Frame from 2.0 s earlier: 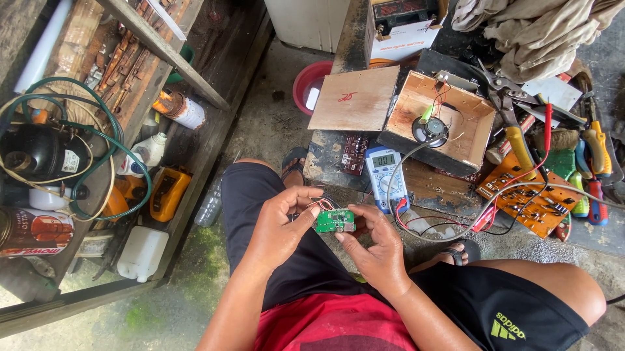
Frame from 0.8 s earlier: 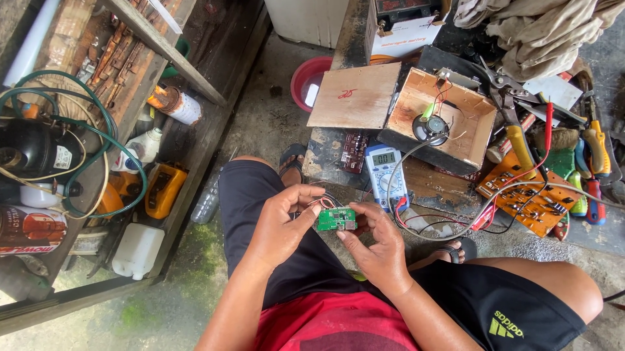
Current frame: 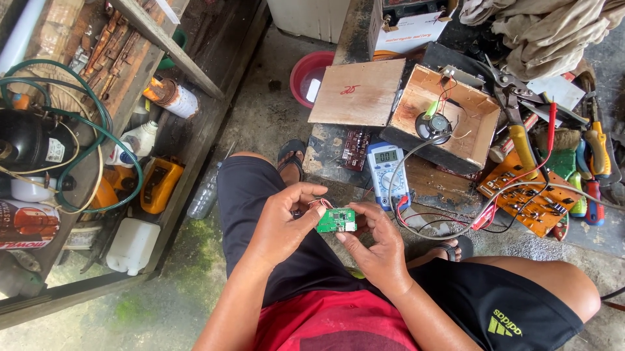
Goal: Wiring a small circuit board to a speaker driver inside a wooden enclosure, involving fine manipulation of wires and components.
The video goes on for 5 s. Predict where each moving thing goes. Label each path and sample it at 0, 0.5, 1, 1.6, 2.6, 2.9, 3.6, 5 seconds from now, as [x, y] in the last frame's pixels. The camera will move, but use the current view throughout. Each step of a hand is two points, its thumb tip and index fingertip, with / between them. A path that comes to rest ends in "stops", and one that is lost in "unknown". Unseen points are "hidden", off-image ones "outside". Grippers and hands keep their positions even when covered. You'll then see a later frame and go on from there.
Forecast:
small green circuit board with wires: [336, 220] [335, 221] [335, 221] [335, 221] [355, 214] [401, 218] [454, 270] [529, 155]
left hand: [321, 212]/[326, 194] [320, 213]/[325, 194] [319, 214]/[325, 194] [319, 215]/[325, 195] [342, 212]/[349, 192] [387, 216]/[397, 193] [446, 268]/[460, 247] [514, 148]/[532, 120]
right hand: [339, 237]/[349, 207] [339, 237]/[348, 207] [340, 238]/[349, 208] [340, 237]/[349, 208] [359, 226]/[370, 199] [399, 231]/[417, 204] [445, 283]/[469, 262] [519, 173]/[565, 143]

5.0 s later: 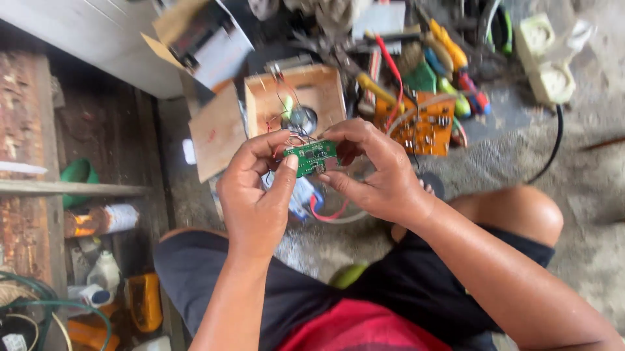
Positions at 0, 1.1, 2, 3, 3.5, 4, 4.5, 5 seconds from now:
small green circuit board with wires: [311, 158] [252, 60] [252, 70] [252, 100] [250, 89] [251, 76] [251, 75] [253, 81]
left hand: [296, 159]/[290, 133] [240, 66]/[228, 38] [238, 78]/[229, 52] [243, 110]/[230, 82] [242, 98]/[233, 75] [245, 86]/[237, 66] [242, 84]/[233, 59] [246, 90]/[234, 66]
right hand: [319, 172]/[327, 133] [271, 85]/[266, 48] [273, 87]/[270, 58] [271, 114]/[268, 79] [269, 102]/[265, 72] [269, 90]/[264, 59] [269, 93]/[265, 60] [274, 99]/[268, 68]

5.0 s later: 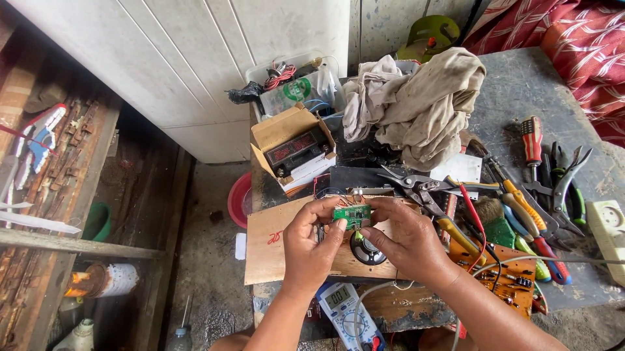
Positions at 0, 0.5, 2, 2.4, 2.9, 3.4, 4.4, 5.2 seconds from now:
small green circuit board with wires: [352, 217] [352, 218] [351, 219] [352, 219] [352, 219] [354, 219] [366, 216] [359, 223]
left hand: [345, 227]/[341, 203] [345, 226]/[341, 203] [341, 225]/[340, 204] [341, 225]/[340, 204] [342, 225]/[341, 203] [342, 226]/[341, 203] [351, 239]/[345, 206] [354, 244]/[311, 189]
right hand: [365, 235]/[367, 206] [365, 235]/[368, 208] [363, 237]/[366, 208] [364, 237]/[368, 209] [365, 236]/[369, 209] [367, 237]/[371, 207] [380, 236]/[385, 237] [365, 251]/[363, 211]

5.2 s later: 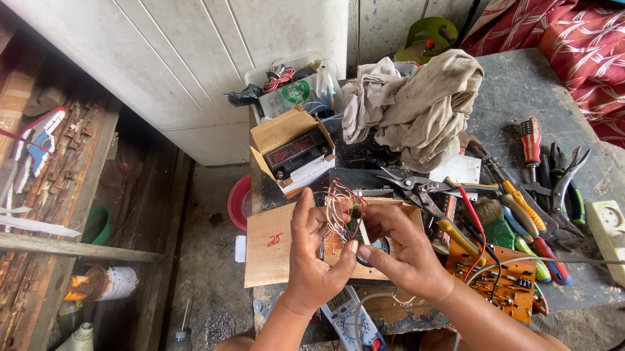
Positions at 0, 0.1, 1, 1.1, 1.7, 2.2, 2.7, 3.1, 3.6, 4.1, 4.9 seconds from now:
small green circuit board with wires: [356, 224] [353, 226] [360, 217] [359, 219] [355, 224] [352, 225] [354, 226] [357, 222] [358, 222] [353, 217] [371, 227]
left hand: [352, 246]/[308, 191] [349, 250]/[314, 192] [359, 228]/[328, 195] [347, 229]/[322, 190] [326, 229]/[305, 188] [320, 224]/[298, 187] [321, 221]/[315, 188] [326, 221]/[326, 209] [325, 215]/[310, 194] [334, 226]/[340, 210] [370, 217]/[369, 207]
right hand: [363, 253]/[360, 213] [357, 254]/[353, 220] [361, 246]/[364, 215] [356, 248]/[364, 217] [355, 244]/[363, 216] [354, 247]/[362, 219] [353, 249]/[363, 221] [356, 245]/[364, 218] [356, 245]/[365, 217] [354, 240]/[364, 211] [359, 255]/[373, 217]

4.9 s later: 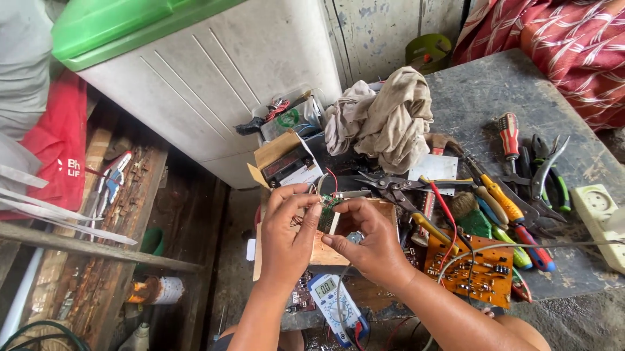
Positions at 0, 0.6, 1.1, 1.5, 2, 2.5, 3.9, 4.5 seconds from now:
small green circuit board with wires: [328, 216] [338, 223] [339, 224] [339, 225] [339, 225] [337, 227] [323, 234] [324, 236]
left hand: [320, 205]/[321, 199] [320, 220]/[314, 208] [317, 221]/[305, 207] [315, 222]/[309, 209] [313, 223]/[307, 205] [312, 224]/[305, 204] [313, 207]/[309, 191] [313, 209]/[310, 193]
right hand: [324, 240]/[336, 210] [334, 243]/[345, 216] [337, 246]/[347, 219] [340, 248]/[349, 219] [342, 250]/[350, 220] [339, 253]/[346, 221] [333, 255]/[338, 240] [336, 254]/[338, 241]

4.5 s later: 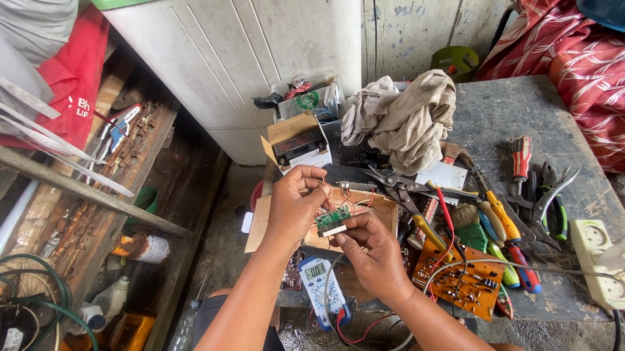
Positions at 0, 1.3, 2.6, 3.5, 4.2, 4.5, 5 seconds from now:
small green circuit board with wires: [333, 221] [339, 226] [331, 226] [328, 230] [328, 234] [321, 241] [318, 240]
left hand: [327, 194]/[326, 177] [325, 197]/[322, 175] [295, 206]/[313, 210] [316, 222]/[318, 215] [313, 224]/[307, 202] [300, 233]/[301, 219] [303, 237]/[303, 217]
right hand: [341, 241]/[345, 229] [339, 243]/[343, 217] [333, 242]/[342, 218] [329, 245]/[333, 220] [335, 250]/[338, 217] [326, 258]/[328, 227] [321, 256]/[318, 235]

